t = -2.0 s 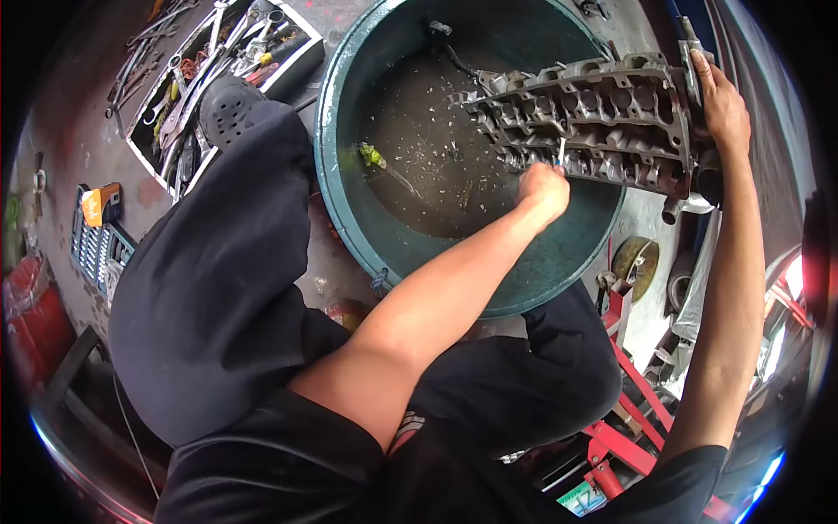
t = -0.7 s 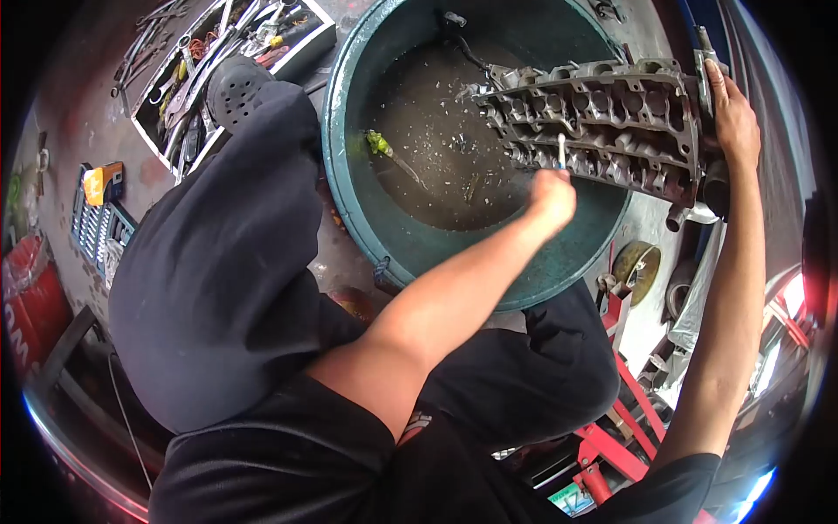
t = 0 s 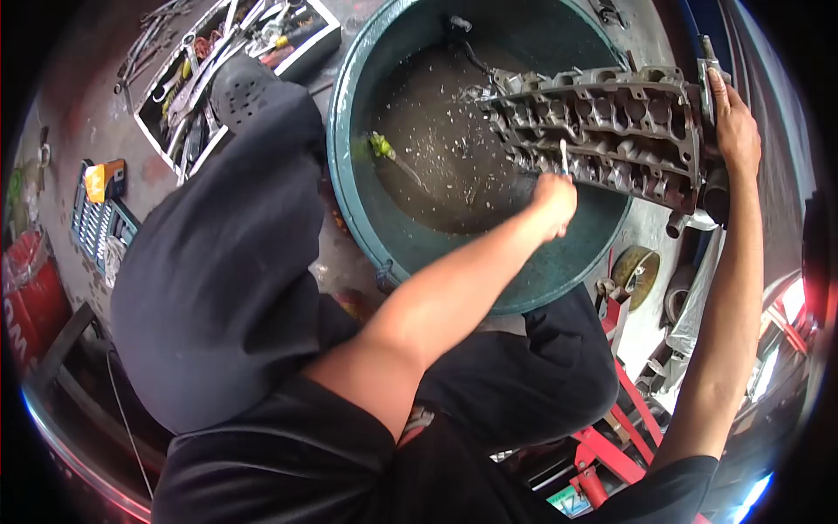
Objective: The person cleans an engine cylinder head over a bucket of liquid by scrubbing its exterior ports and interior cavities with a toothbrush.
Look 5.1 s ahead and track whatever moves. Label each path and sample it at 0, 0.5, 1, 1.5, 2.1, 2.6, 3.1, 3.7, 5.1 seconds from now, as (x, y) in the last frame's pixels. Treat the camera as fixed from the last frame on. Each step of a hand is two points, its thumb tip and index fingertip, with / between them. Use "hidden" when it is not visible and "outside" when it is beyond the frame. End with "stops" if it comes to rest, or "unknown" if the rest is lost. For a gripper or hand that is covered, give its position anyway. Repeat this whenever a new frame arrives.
white and blue toothbrush: (564, 162) (427, 171) stops
metal engine cylinder head: (609, 134) (609, 134) (607, 130) (609, 132) (613, 133) (609, 132) (607, 133) (604, 134) (634, 135)
left hand: (552, 166)/(553, 180) (457, 157)/(459, 151) (567, 145)/(567, 147) (564, 152)/(564, 148) (556, 139)/(554, 139) (562, 145)/(558, 147) (562, 147)/(554, 144) (561, 148)/(561, 146) (572, 157)/(565, 147)
right hand: (713, 72)/(721, 76) (714, 76)/(718, 76) (713, 73)/(718, 78) (715, 79)/(719, 76) (711, 74)/(719, 79) (712, 74)/(720, 79) (712, 75)/(719, 80) (714, 76)/(720, 80) (721, 73)/(725, 94)

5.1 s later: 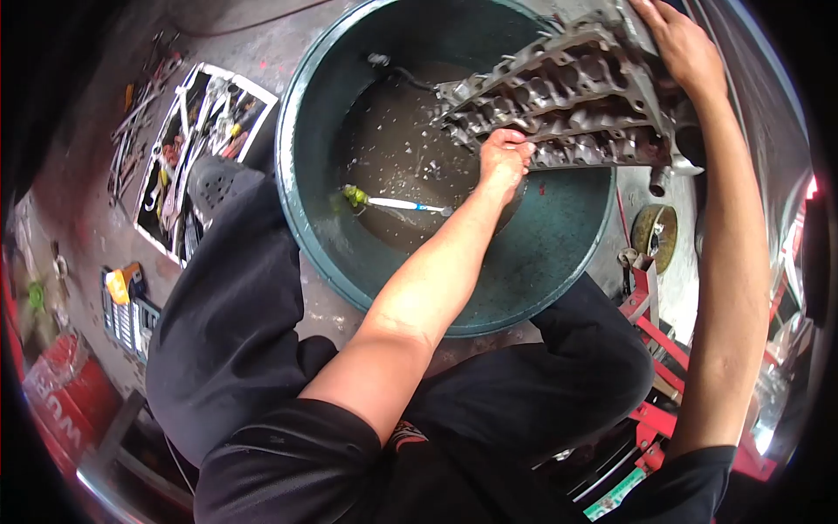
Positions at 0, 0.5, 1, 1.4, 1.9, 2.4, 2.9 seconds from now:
metal engine cylinder head: (572, 105) (592, 100) (553, 92) (553, 98) (565, 103) stops
left hand: (533, 147)/(524, 140) (524, 144)/(521, 142) (521, 140)/(517, 139) (459, 141)/(458, 142) (488, 152)/(489, 151) (511, 141)/(506, 143) (509, 141)/(509, 146)

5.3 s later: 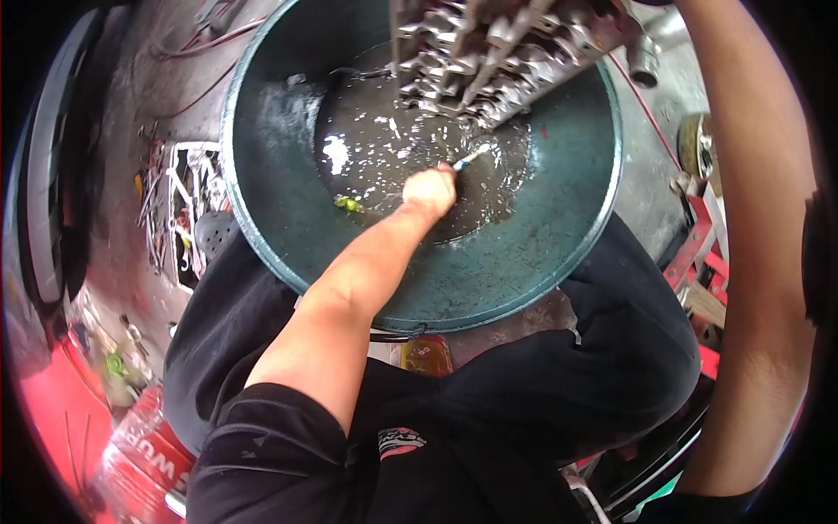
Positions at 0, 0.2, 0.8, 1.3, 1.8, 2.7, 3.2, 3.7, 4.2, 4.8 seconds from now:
white and blue toothbrush: hidden (445, 163) (467, 121) (483, 84) (487, 112) (543, 91) (552, 77) (549, 70) (536, 67) (558, 80)
metal engine cylinder head: hidden (491, 23) (475, 22) (472, 11) (487, 18) (487, 21) (474, 25) (472, 23) (458, 12) (480, 14)

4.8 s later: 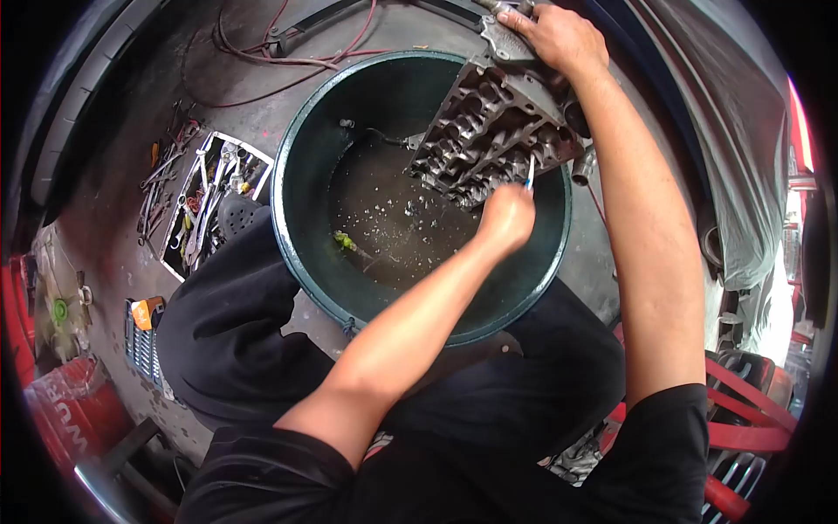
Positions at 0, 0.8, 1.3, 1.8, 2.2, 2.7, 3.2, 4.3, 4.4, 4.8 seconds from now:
white and blue toothbrush: (530, 177) (555, 185) (528, 155) (520, 153) (544, 143) (538, 132) (530, 145) (407, 257) (394, 263) (408, 270)
left hand: (526, 190)/(526, 209) (551, 193)/(547, 219) (516, 175)/(492, 178) (512, 170)/(484, 172) (528, 146)/(514, 137) (524, 143)/(504, 135) (526, 160)/(496, 164) (401, 277)/(386, 281) (392, 282)/(377, 286) (401, 289)/(389, 291)
right hand: (505, 12)/(539, 23) (575, 42)/(585, 29) (576, 79)/(599, 48) (595, 84)/(609, 58) unknown

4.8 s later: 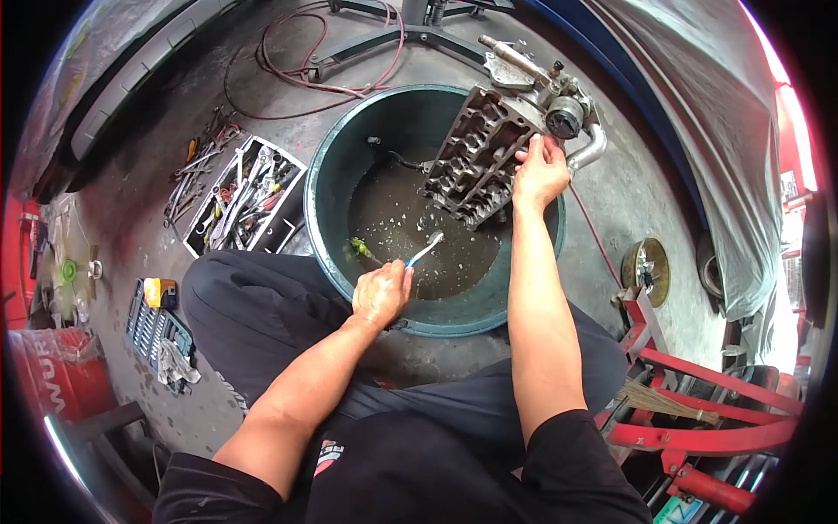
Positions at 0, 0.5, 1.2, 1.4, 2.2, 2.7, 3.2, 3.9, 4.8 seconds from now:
white and blue toothbrush: (419, 255) (417, 257) (384, 202) (403, 204) (526, 181) (507, 178) (520, 193) (487, 202) (509, 214)
left hand: (412, 271)/(400, 274) (410, 272)/(397, 276) (386, 212)/(381, 215) (402, 211)/(407, 220) (525, 205)/(526, 211) (504, 190)/(501, 202) (522, 201)/(522, 217) (486, 214)/(485, 227) (508, 225)/(514, 235)
right hand: (537, 137)/(540, 138) (535, 134)/(543, 143) (465, 206)/(473, 191) (571, 73)/(582, 60) (518, 75)/(539, 61) stops

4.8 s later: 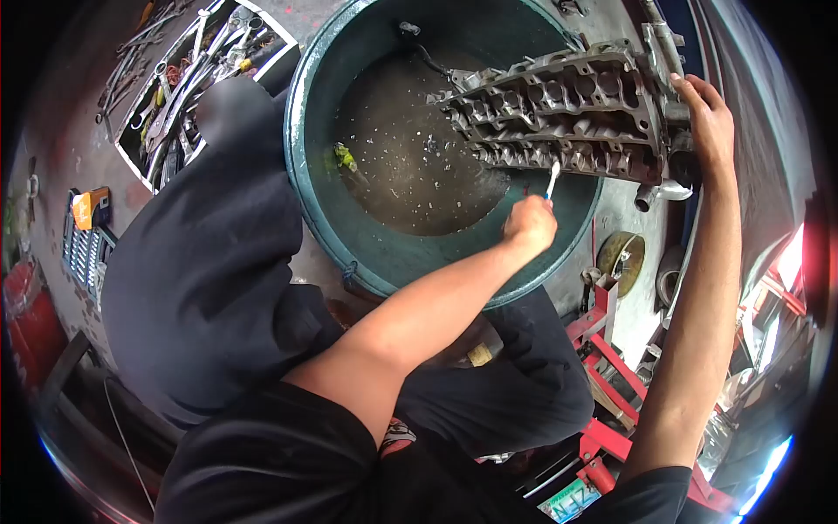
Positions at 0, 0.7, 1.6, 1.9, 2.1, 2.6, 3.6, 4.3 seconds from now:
white and blue toothbrush: (550, 187) (539, 189) (536, 177) (540, 157) (538, 158) (542, 173) stops
left hand: (545, 200)/(544, 212) (540, 209)/(537, 214) (533, 193)/(525, 201) (532, 175)/(527, 181) (535, 178)/(525, 189) (537, 189)/(530, 204) (539, 183)/(535, 178) (539, 188)/(533, 183)

